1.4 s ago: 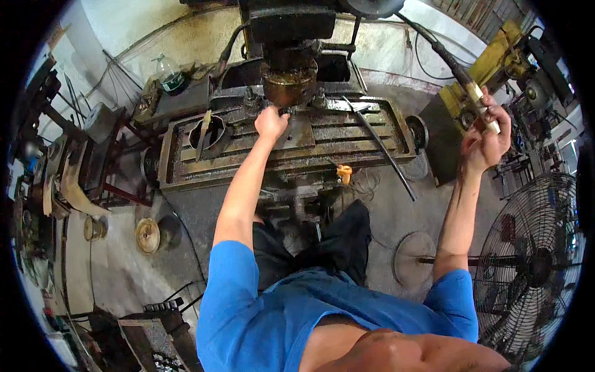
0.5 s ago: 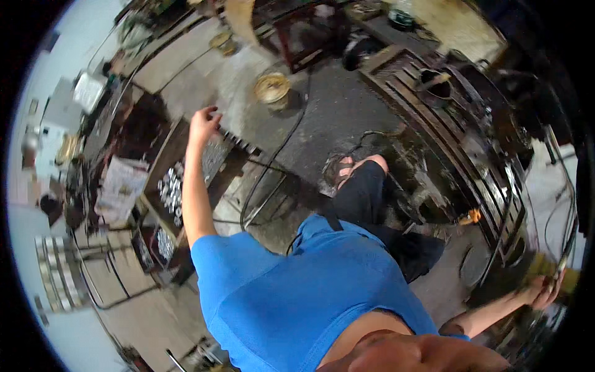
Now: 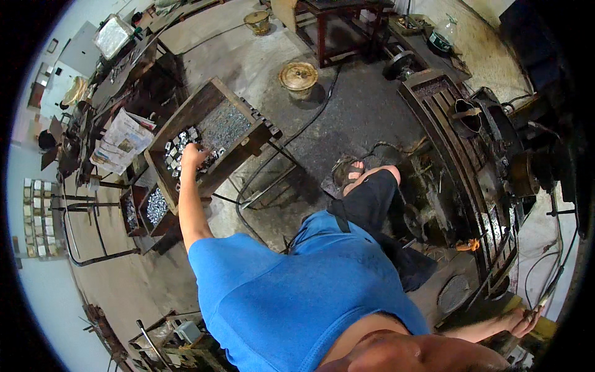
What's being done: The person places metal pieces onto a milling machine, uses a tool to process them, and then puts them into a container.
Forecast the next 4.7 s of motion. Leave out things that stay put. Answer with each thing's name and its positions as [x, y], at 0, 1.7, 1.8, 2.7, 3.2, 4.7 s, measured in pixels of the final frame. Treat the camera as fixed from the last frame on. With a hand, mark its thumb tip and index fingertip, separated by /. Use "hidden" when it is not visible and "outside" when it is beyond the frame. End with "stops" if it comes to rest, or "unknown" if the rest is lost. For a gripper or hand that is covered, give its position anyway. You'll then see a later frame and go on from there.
orange air blow gun: [470, 246] [470, 246] [470, 246] [491, 251] [496, 198] [452, 205]
small metal block: hidden hidden hidden [261, 88] [297, 96] [372, 141]
left hand: [206, 150]/[200, 149] [207, 143]/[200, 136] [208, 141]/[201, 134] [254, 75]/[263, 81] [289, 91]/[292, 94] [382, 131]/[378, 133]

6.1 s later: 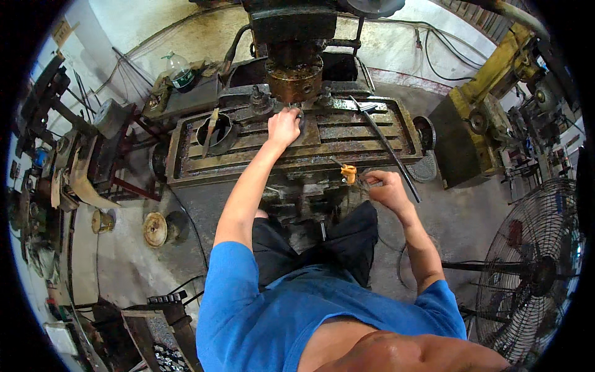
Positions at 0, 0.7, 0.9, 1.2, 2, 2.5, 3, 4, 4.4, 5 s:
long feed lever with pale grip: [502, 8] [491, 50] [487, 56] [478, 77] [467, 68] [466, 74] [463, 79] [446, 89] [453, 83] [468, 75]
wooden-handled oil brush: [211, 129] [211, 129] [211, 129] [211, 129] [210, 128] [273, 115] [285, 114] [291, 127] [294, 122] [292, 115]
left hand: [298, 121]/[297, 112] [297, 114]/[287, 112] [297, 117]/[285, 116] [297, 116]/[285, 117] [214, 147]/[206, 132] [266, 123]/[268, 120] [278, 120]/[276, 115] [278, 132]/[281, 128] [281, 128]/[282, 125] [280, 122]/[281, 119]
right hand: [374, 189]/[371, 175] [531, 92]/[529, 59] [528, 123]/[524, 94] [506, 138]/[502, 123] [496, 123]/[499, 114] [495, 125]/[494, 119] [486, 133]/[487, 129] [463, 143]/[464, 142] [474, 137]/[475, 135] [496, 118]/[492, 118]

